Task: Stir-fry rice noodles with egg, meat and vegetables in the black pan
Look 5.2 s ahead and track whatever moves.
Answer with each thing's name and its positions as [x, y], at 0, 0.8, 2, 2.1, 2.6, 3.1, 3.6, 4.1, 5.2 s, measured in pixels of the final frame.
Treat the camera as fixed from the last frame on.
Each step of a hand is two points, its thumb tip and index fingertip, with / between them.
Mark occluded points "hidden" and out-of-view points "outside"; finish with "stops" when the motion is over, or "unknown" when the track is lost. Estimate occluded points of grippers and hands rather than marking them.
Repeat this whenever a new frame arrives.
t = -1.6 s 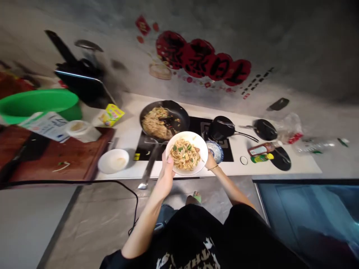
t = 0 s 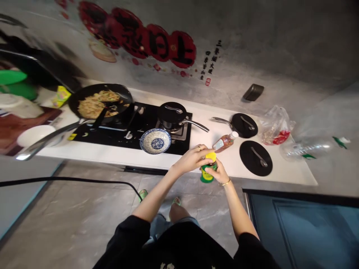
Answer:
green bottle with yellow cap: [209, 168] [85, 94] [68, 84] [64, 84] [68, 86] [65, 84] [65, 85] [62, 85] [60, 86]
left hand: [213, 162]/[218, 152] outside [51, 81]/[84, 92] [58, 79]/[84, 83] [73, 85]/[80, 83] [72, 84]/[80, 80] [74, 85]/[79, 82] [74, 84]/[82, 82] [78, 86]/[81, 82]
right hand: [206, 169]/[205, 158] [91, 102]/[90, 92] [69, 89]/[83, 90] [63, 90]/[75, 90] [78, 93]/[81, 92] [76, 92]/[80, 90] [81, 93]/[84, 90] [79, 94]/[84, 91] [84, 95]/[91, 94]

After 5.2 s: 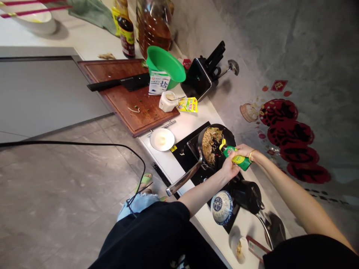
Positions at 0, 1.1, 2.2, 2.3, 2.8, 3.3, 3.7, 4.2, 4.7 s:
green bottle with yellow cap: [237, 158] [237, 159] outside outside outside stops
red chili sauce bottle: [257, 248] [257, 248] [257, 248] [257, 248] [262, 243] [281, 260] [276, 263] [230, 255] [179, 177]
left hand: [235, 150]/[240, 151] [237, 151]/[240, 153] outside outside outside/[273, 252] outside outside outside [189, 255]/[209, 188]
right hand: [229, 156]/[231, 155] [230, 156]/[231, 156] outside outside outside outside outside unknown

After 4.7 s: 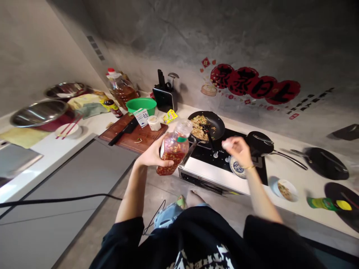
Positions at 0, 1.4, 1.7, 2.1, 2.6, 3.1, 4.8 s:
red chili sauce bottle: [173, 150] [170, 117] [170, 114] [170, 112] [170, 118] [174, 112] [172, 114]
left hand: [175, 161]/[176, 135] [186, 114]/[185, 113] [189, 113]/[185, 113] [188, 114]/[184, 114] [188, 113]/[184, 114] [193, 114]/[190, 113] [192, 114]/[191, 114]

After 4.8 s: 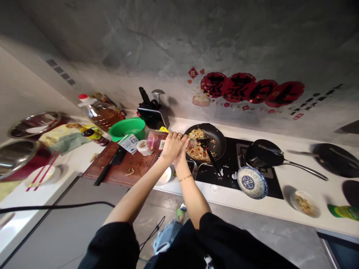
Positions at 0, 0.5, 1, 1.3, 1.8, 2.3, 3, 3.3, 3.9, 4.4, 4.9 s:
red chili sauce bottle: [163, 142] [163, 148] [161, 145] [165, 148] stops
black spatula: [210, 155] [210, 155] [210, 155] [212, 151] [207, 145] [218, 154] [206, 148] [214, 137] [203, 143] [225, 154] [211, 143]
left hand: [187, 139]/[186, 137] [177, 147]/[180, 138] [168, 148]/[156, 141] [171, 152]/[162, 146] [172, 165]/[165, 159] [191, 180]/[195, 183] [192, 180]/[194, 184] stops
right hand: [188, 137]/[175, 134] [184, 140]/[174, 140] [196, 157]/[203, 147] [219, 161]/[221, 156] [218, 154]/[217, 148] [231, 159]/[229, 153] [227, 150]/[221, 145] [227, 142]/[224, 138] [218, 149]/[214, 143] [241, 155]/[236, 150] [224, 147]/[221, 143]

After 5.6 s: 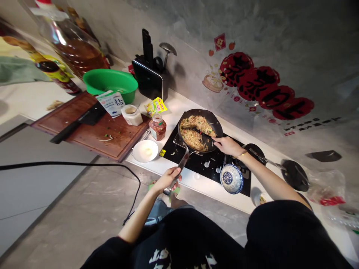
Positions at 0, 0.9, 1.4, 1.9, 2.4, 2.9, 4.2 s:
black spatula: [205, 134] [219, 133] [206, 132] [207, 125] [217, 126] [238, 148] [209, 142]
left hand: [182, 168]/[180, 174] [181, 168]/[180, 175] [181, 168]/[180, 175] [181, 168]/[179, 175] [181, 168]/[179, 174] [181, 168]/[179, 175] [165, 130]/[153, 121]
right hand: [217, 142]/[214, 137] [230, 142]/[228, 137] [220, 142]/[218, 136] [214, 133]/[212, 129] [224, 131]/[221, 126] [243, 152]/[236, 148] [217, 158]/[219, 149]

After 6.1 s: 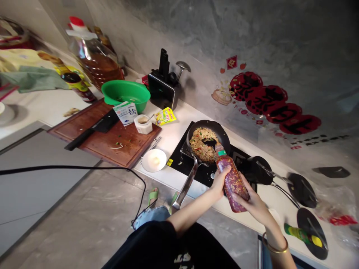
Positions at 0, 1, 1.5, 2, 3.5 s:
red chili sauce bottle: [232, 182] [226, 183] hidden hidden [170, 135]
black spatula: [210, 143] [210, 143] [223, 158] [235, 161] [229, 154]
right hand: [235, 195]/[241, 173] [232, 195]/[235, 177] [231, 172]/[231, 164] [251, 177]/[246, 168] [243, 164]/[238, 158]

